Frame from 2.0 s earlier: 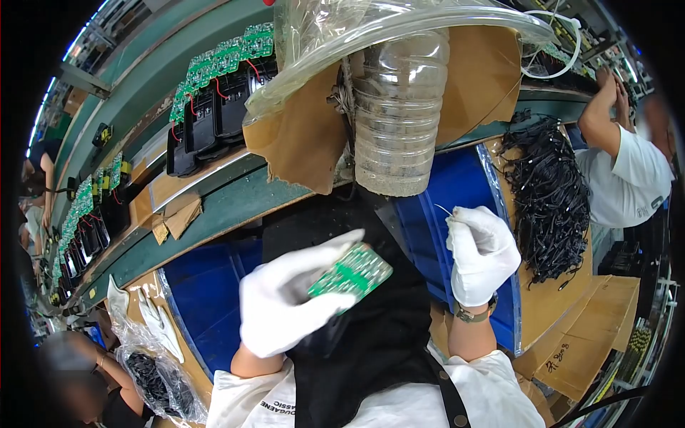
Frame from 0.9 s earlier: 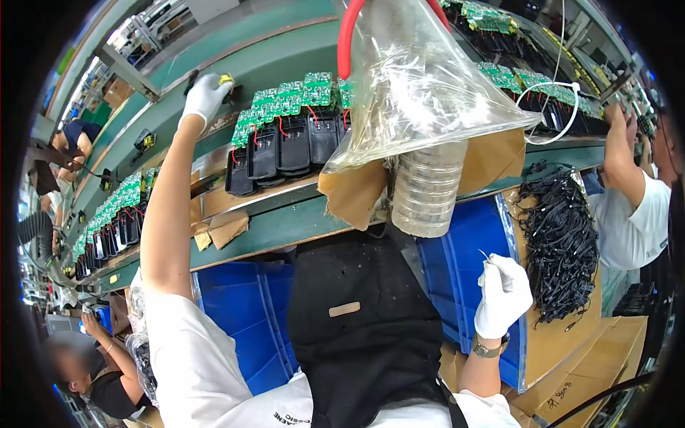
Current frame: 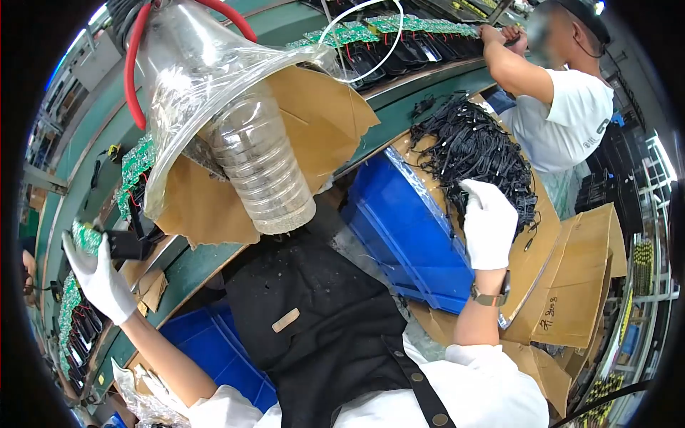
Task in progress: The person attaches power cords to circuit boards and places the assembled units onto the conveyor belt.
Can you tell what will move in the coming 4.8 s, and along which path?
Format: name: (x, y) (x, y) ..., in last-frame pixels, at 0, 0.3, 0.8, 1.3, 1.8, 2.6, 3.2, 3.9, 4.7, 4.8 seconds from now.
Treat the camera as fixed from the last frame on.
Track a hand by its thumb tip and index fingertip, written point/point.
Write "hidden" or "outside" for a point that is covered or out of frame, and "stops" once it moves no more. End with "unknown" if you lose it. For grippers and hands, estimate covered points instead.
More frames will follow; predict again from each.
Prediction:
green circuit board with black casing: (98, 241) (109, 284) (131, 312) (149, 318) (216, 334) (268, 349) (286, 348) (300, 338) (298, 273) (298, 263)
black bundled power cord: hidden hidden (495, 157) (546, 145) (443, 269) (331, 322) (332, 321) (312, 312) hidden hidden
thin silver solder wire: hidden hidden hidden hidden hidden (305, 295) (303, 293) (294, 292) (314, 236) (313, 235)
left hand: (100, 240)/(73, 228) (101, 288)/(88, 268) (131, 322)/(115, 292) (152, 318)/(123, 291) (224, 347)/(198, 297) (249, 373)/(273, 311) (285, 378)/(275, 313) (285, 350)/(297, 310) unknown
right hand: (475, 195)/(468, 183) (482, 183)/(477, 175) (497, 164)/(498, 158) (548, 137)/(557, 140) (411, 269)/(413, 262) (328, 321)/(314, 311) (325, 314)/(315, 310) (319, 318)/(318, 316) (338, 237)/(333, 234) (336, 235)/(331, 232)

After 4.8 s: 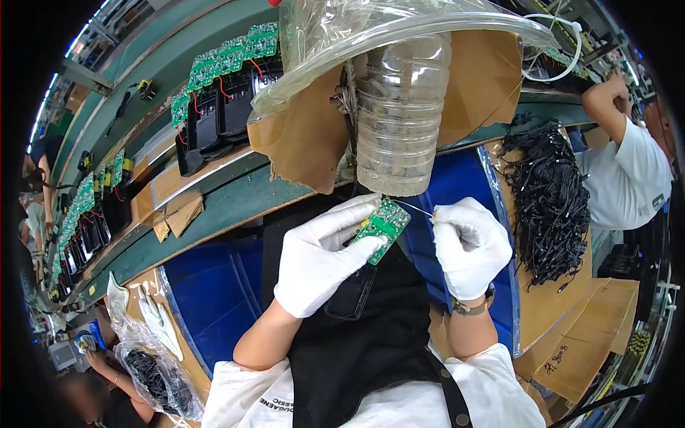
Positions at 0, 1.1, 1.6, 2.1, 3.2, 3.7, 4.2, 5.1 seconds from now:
green circuit board with black casing: (380, 232) (379, 234) (383, 237) (383, 230) (342, 278) hidden (148, 61) (145, 70)
green circuit board with black casing: (182, 120) (182, 120) (182, 120) (182, 120) (182, 120) (182, 120) (182, 120) (123, 229)
black bundled power cord: hidden hidden hidden hidden hidden (87, 155) (100, 136) (128, 102)
thin silver solder wire: (414, 209) (411, 210) (417, 208) (412, 209) (433, 210) (443, 211) (456, 209) hidden
left hand: (378, 245)/(373, 204) (374, 243)/(373, 208) (380, 249)/(380, 212) (380, 244)/(375, 204) (338, 295)/(335, 242) unknown
right hand: (436, 217)/(438, 213) (431, 218)/(432, 214) (436, 218)/(437, 214) (429, 218)/(430, 212) (449, 221)/(450, 217) (458, 225)/(457, 218) (469, 223)/(468, 216) (555, 208)/(556, 196)

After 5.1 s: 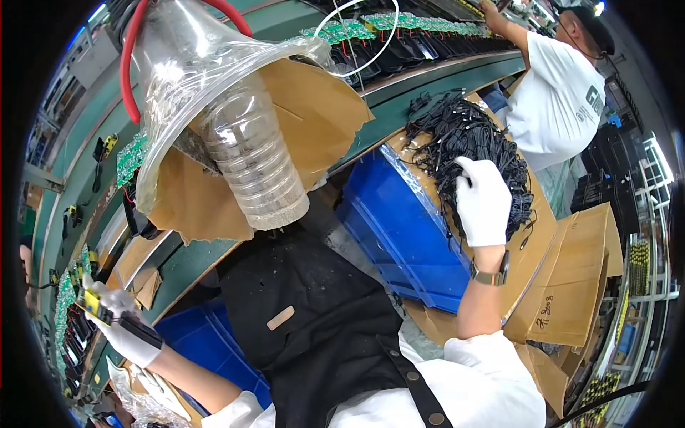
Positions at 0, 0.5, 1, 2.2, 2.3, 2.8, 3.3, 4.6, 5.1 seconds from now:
green circuit board with black casing: (103, 310) (137, 310) (242, 320) (265, 334) (265, 332) (288, 338) (289, 267) (285, 260) (290, 258)
black bundled power cord: (462, 171) (533, 152) (332, 295) (312, 322) (312, 320) (306, 310) hidden hidden hidden
thin silver solder wire: hidden hidden (316, 261) (299, 309) (298, 307) (306, 275) (315, 243) (298, 229) (299, 232)
left hand: (93, 314)/(87, 279) (115, 317)/(123, 288) (248, 346)/(216, 286) (249, 358)/(259, 306) (251, 360)/(259, 307) (273, 352)/(295, 306) (294, 287)/(279, 248) (283, 276)/(269, 241) (292, 275)/(279, 241)
right hand: (468, 175)/(464, 163) (549, 150)/(557, 148) (324, 296)/(324, 286) (317, 336)/(314, 325) (315, 334)/(314, 324) (312, 306)/(312, 299) (336, 241)/(328, 235) (315, 230)/(308, 224) (316, 232)/(311, 225)

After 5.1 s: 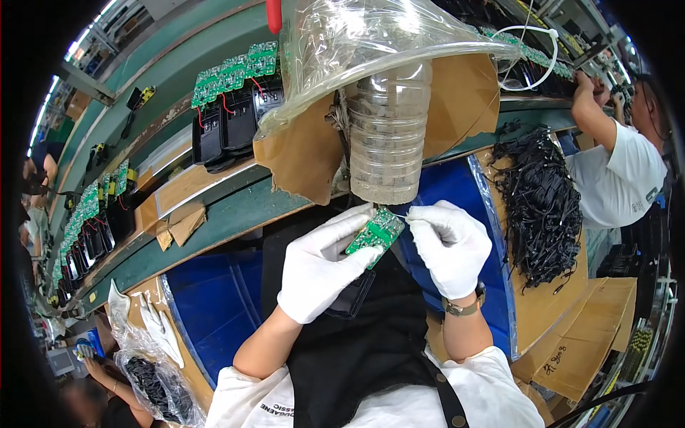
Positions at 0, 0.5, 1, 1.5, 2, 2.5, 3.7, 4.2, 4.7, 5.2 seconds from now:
green circuit board with black casing: (374, 238) (374, 234) (376, 246) (279, 326) hidden (174, 67) (194, 69) stops
green circuit board with black casing: (204, 101) (204, 101) (204, 101) (204, 101) (204, 101) (204, 101) (159, 223) (163, 231) (173, 236) (185, 233)
black bundled power cord: hidden hidden hidden hidden hidden hidden hidden (508, 239) (574, 220) (607, 236)
thin silver solder wire: (398, 215) (396, 211) (401, 210) (441, 214) (445, 216) (453, 216) hidden hidden hidden hidden
left hand: (373, 256)/(367, 217) (374, 252)/(365, 211) (372, 261)/(370, 223) (269, 353)/(274, 275) (60, 144)/(57, 105) (177, 69)/(164, 65) (143, 242)/(148, 200) (153, 254)/(152, 209) (159, 261)/(159, 218) (177, 262)/(172, 216)
right hand: (414, 220)/(414, 212) (407, 218)/(405, 210) (414, 218)/(412, 211) (451, 221)/(453, 214) (455, 224)/(454, 216) (461, 223)/(461, 214) (534, 234)/(530, 227) (512, 241)/(508, 238) (574, 214)/(578, 209) (636, 228)/(639, 229)

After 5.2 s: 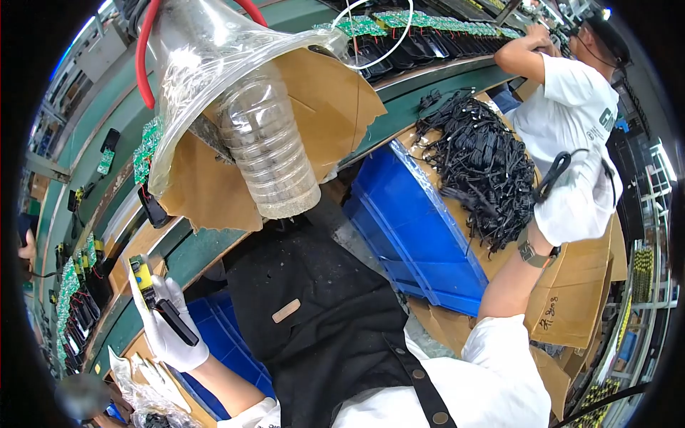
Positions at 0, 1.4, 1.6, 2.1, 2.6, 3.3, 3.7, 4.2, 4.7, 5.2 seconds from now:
green circuit board with black casing: (148, 286) (251, 333) (250, 334) (256, 329) (263, 321) (286, 269) (291, 250) (290, 247) (288, 248) (295, 252)
black bundled power cord: (554, 174) (304, 305) (305, 305) (310, 305) (304, 302) hidden hidden hidden hidden hidden
thin silver solder wire: hidden hidden hidden hidden (323, 263) (346, 234) (311, 227) (311, 225) (308, 223) (318, 219)
left hand: (146, 311)/(135, 274) (227, 355)/(261, 293) (231, 356)/(257, 294) (246, 351)/(261, 287) (261, 350)/(264, 289) (291, 287)/(285, 249) (299, 267)/(284, 233) (298, 265)/(284, 230) (297, 264)/(281, 229) (298, 266)/(290, 232)
right hand: (586, 155)/(591, 155) (319, 309)/(314, 299) (320, 309)/(316, 299) (325, 307)/(321, 300) (317, 305)/(315, 296) (355, 250)/(346, 239) (325, 229)/(323, 223) (322, 224)/(320, 220) (317, 222)/(315, 218) (334, 219)/(334, 212)

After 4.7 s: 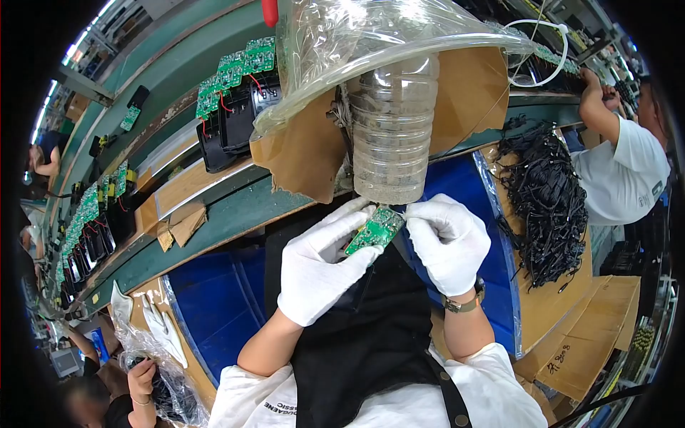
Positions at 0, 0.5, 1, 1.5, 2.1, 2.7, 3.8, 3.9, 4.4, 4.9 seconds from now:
green circuit board with black casing: (374, 235) (376, 241) (377, 235) (376, 232) (355, 279) hidden hidden hidden (174, 81) (174, 81)
green circuit board with black casing: (208, 108) (208, 108) (208, 108) (208, 108) (208, 108) (208, 108) (195, 106) (184, 114) (138, 193) (176, 231)
black bundled power cord: hidden hidden hidden hidden hidden (113, 127) hidden hidden (148, 105) (148, 105)
black bundled power cord: hidden hidden hidden hidden hidden hidden hidden hidden (492, 232) (597, 253)
thin silver solder wire: (401, 215) (414, 214) (403, 216) (398, 210) (434, 223) (445, 228) hidden hidden hidden hidden
left hand: (374, 254)/(366, 212) (374, 256)/(370, 217) (379, 255)/(371, 214) (377, 248)/(371, 209) (355, 300)/(349, 245) unknown
right hand: (410, 216)/(413, 212) (429, 219)/(436, 213) (409, 222)/(415, 218) (406, 215)/(407, 214) (443, 227)/(446, 226) (452, 236)/(455, 232) (440, 255)/(431, 245) (447, 259)/(440, 245) (492, 236)/(491, 222) (606, 255)/(618, 255)

